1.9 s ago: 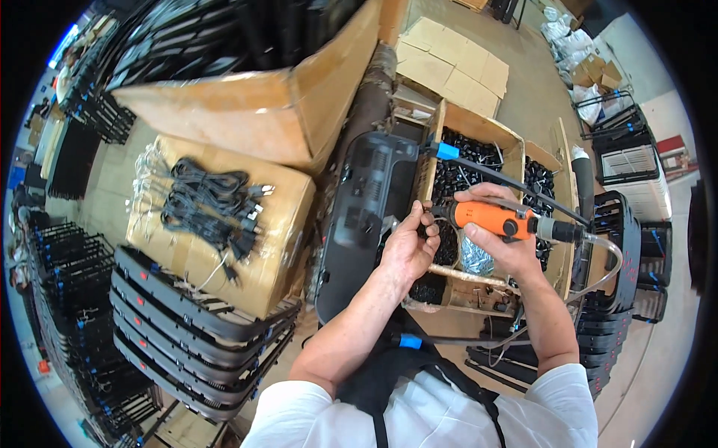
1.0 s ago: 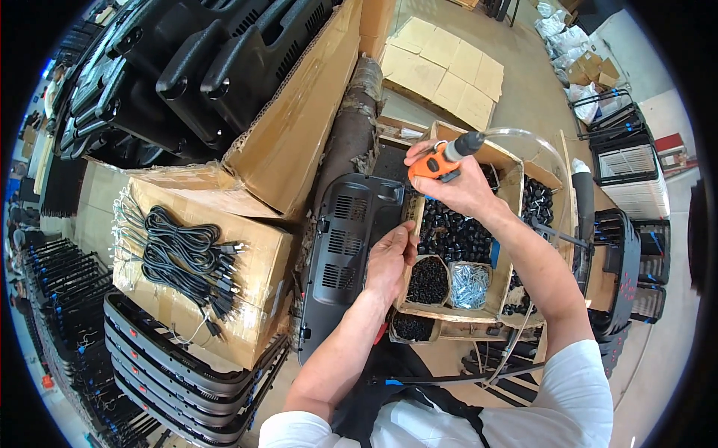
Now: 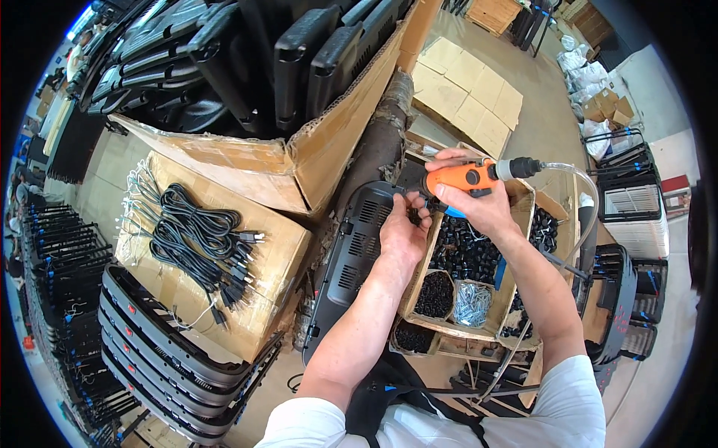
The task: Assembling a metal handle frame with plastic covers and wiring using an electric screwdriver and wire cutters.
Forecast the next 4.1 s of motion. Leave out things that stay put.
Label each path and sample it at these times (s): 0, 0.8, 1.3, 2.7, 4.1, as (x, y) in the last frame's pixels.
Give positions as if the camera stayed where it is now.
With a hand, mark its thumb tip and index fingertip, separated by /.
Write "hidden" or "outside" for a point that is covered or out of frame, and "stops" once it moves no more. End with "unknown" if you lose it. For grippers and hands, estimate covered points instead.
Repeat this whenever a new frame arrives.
orange pneumatic screwdriver: (466, 178) (439, 162) (434, 159) (400, 179) (474, 416)
black handle frame with plastic console cover: (357, 253) (357, 253) (357, 253) (357, 253) (323, 246)
left hand: (399, 194)/(413, 194) (416, 242)/(429, 240) (416, 240)/(424, 238) (364, 211)/(376, 207) (415, 385)/(394, 377)
right hand: (439, 191)/(440, 158) (413, 180)/(412, 151) (410, 180)/(408, 163) (367, 200)/(367, 176) (472, 412)/(475, 405)

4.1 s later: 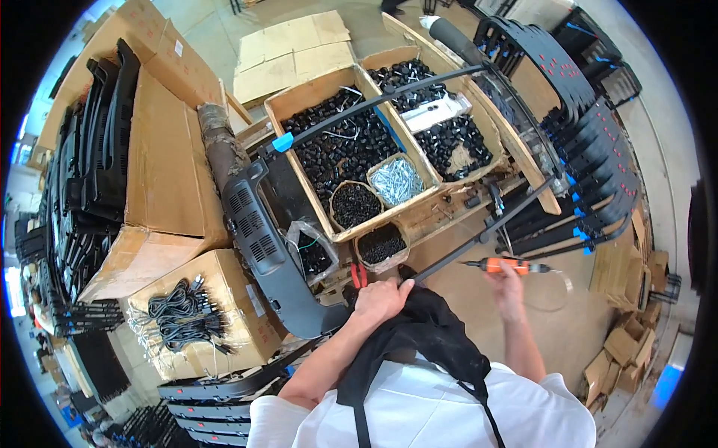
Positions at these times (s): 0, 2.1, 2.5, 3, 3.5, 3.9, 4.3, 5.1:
orange pneumatic screwdriver: (507, 265) (430, 218) stops
black handle frame with plastic console cover: (264, 246) outside outside (257, 431) outside outside stops
black metal handle frame with blue clips: hidden hidden hidden hidden hidden (599, 283) (619, 271) (623, 297)
left hand: (410, 282)/(394, 290) outside outside/(257, 447) (242, 425)/(244, 417) (257, 423)/(257, 409) (308, 406)/(320, 402) (367, 367)/(372, 371) (607, 306)/(600, 309)
right hand: (503, 263)/(503, 255) (549, 435)/(547, 395) (377, 418)/(369, 414) (357, 408)/(349, 389) (337, 422)/(334, 396) (417, 371)/(420, 355) (603, 252)/(601, 252) (579, 314)/(564, 309)

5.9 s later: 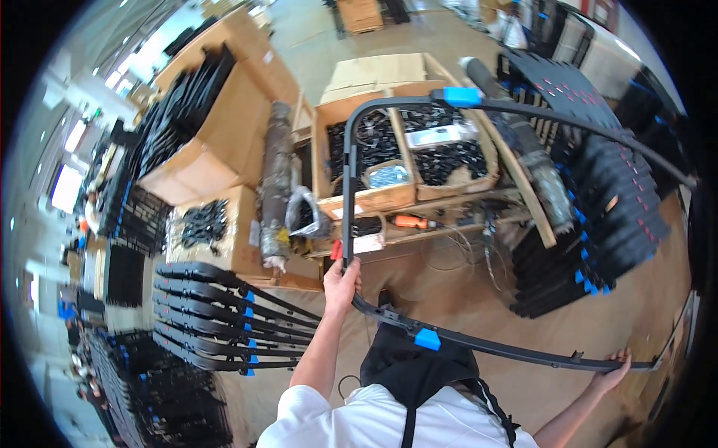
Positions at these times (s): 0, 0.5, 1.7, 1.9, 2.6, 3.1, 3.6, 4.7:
black metal handle frame with blue clips: (449, 336) (346, 245) (356, 250) stops
black and gray air drill: (489, 222) (489, 222) (522, 238) (542, 235) (431, 174) (314, 187) (314, 182) (311, 173)
left hand: (355, 263)/(356, 269) (267, 247)/(270, 252) (433, 164)/(434, 165) (518, 195)/(520, 193) (399, 173)/(417, 186) (312, 173)/(316, 189) (314, 168)/(317, 184) (315, 164)/(310, 179)
right hand: (625, 352)/(622, 346) (547, 185)/(546, 185) (523, 252)/(530, 247) (540, 254)/(544, 244) (458, 203)/(443, 170) (328, 203)/(323, 181) (325, 193)/(325, 176) (324, 190)/(321, 175)

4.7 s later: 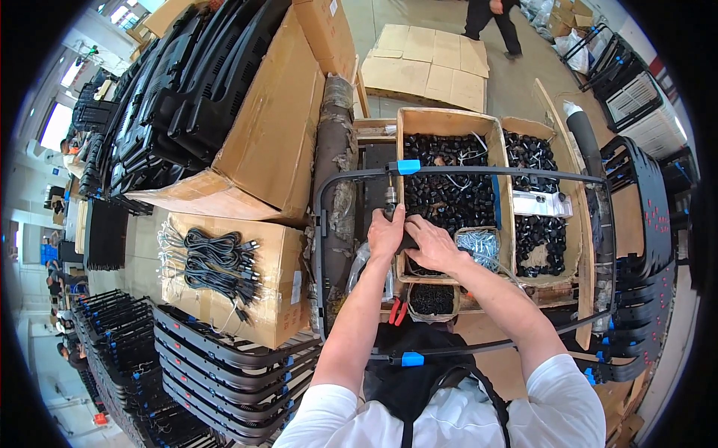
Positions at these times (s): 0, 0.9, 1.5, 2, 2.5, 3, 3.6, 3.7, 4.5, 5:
black and gray air drill: (395, 220) (411, 233) (412, 224) (412, 219) (413, 222) (410, 240) (397, 385) (395, 381) (393, 370) (395, 365)
left hand: (401, 206)/(382, 215) (418, 223)/(395, 230) (420, 215)/(397, 220) (421, 208)/(397, 214) (422, 211)/(398, 217) (419, 227)/(393, 231) (403, 385)/(401, 387) (400, 376)/(398, 377) (399, 366)/(394, 367) (401, 362)/(394, 362)
right hand: (410, 252)/(408, 227) (424, 264)/(426, 239) (426, 257)/(431, 227) (427, 251)/(428, 224) (427, 254)/(424, 232) (425, 270)/(422, 244) (413, 413)/(412, 394) (409, 404)/(412, 384) (404, 396)/(409, 374) (404, 392)/(410, 369)

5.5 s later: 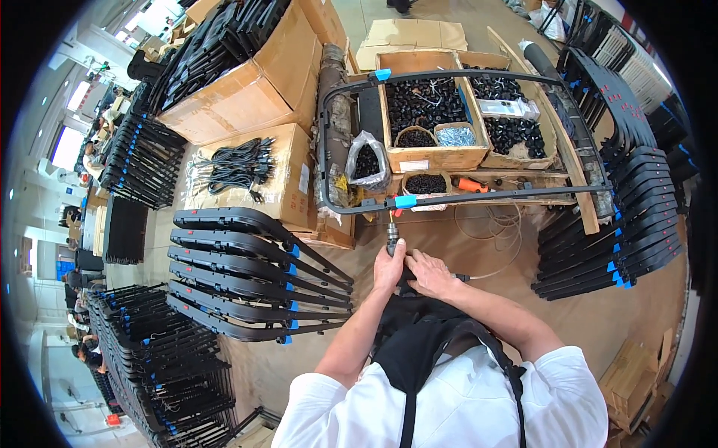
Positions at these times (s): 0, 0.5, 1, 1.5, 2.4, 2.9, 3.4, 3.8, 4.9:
black and gray air drill: (396, 250) (398, 257) (412, 250) (412, 242) (412, 245) (414, 263) (529, 204) (533, 196) hidden
left hand: (402, 240)/(397, 250) (402, 249)/(399, 260) (414, 241)/(412, 254) (416, 237)/(411, 248) (417, 239)/(413, 249) (419, 262)/(420, 272) (435, 248)/(429, 262) (291, 188)/(295, 197) (214, 151)/(209, 145)
right hand: (412, 283)/(408, 260) (410, 292)/(409, 268) (427, 281)/(428, 259) (426, 278)/(429, 246) (429, 278)/(422, 259) (429, 298)/(426, 280) (526, 223)/(534, 213) (537, 206)/(540, 195) (397, 149)/(394, 142)

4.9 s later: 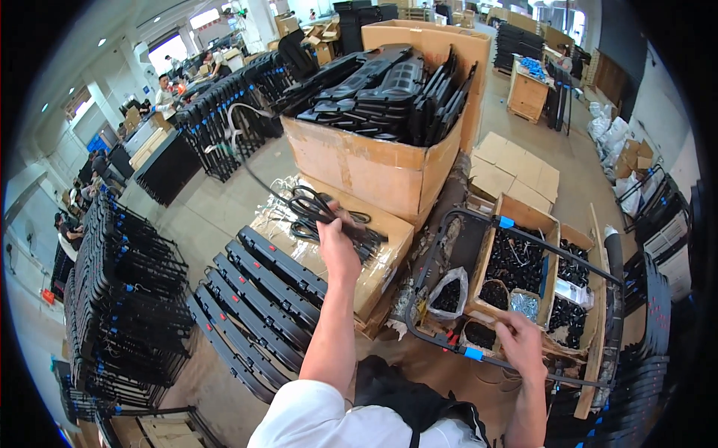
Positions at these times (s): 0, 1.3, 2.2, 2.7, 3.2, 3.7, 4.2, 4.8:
black power cord: (325, 218) (521, 421) (471, 421) (424, 396) (424, 379) (422, 376) (421, 375) (407, 377)
left hand: (340, 219)/(335, 206) (486, 389)/(513, 373) (438, 400)/(445, 386) (423, 360)/(424, 356) (423, 347)/(423, 349) (420, 345)/(422, 353) (420, 346)/(421, 353) (407, 385)/(409, 393)
right hand: (502, 326)/(501, 317) (537, 401)/(523, 415) (468, 423)/(468, 420) (425, 397)/(422, 408) (428, 384)/(425, 394) (426, 381)/(422, 392) (425, 383)/(419, 393) (425, 356)/(429, 357)

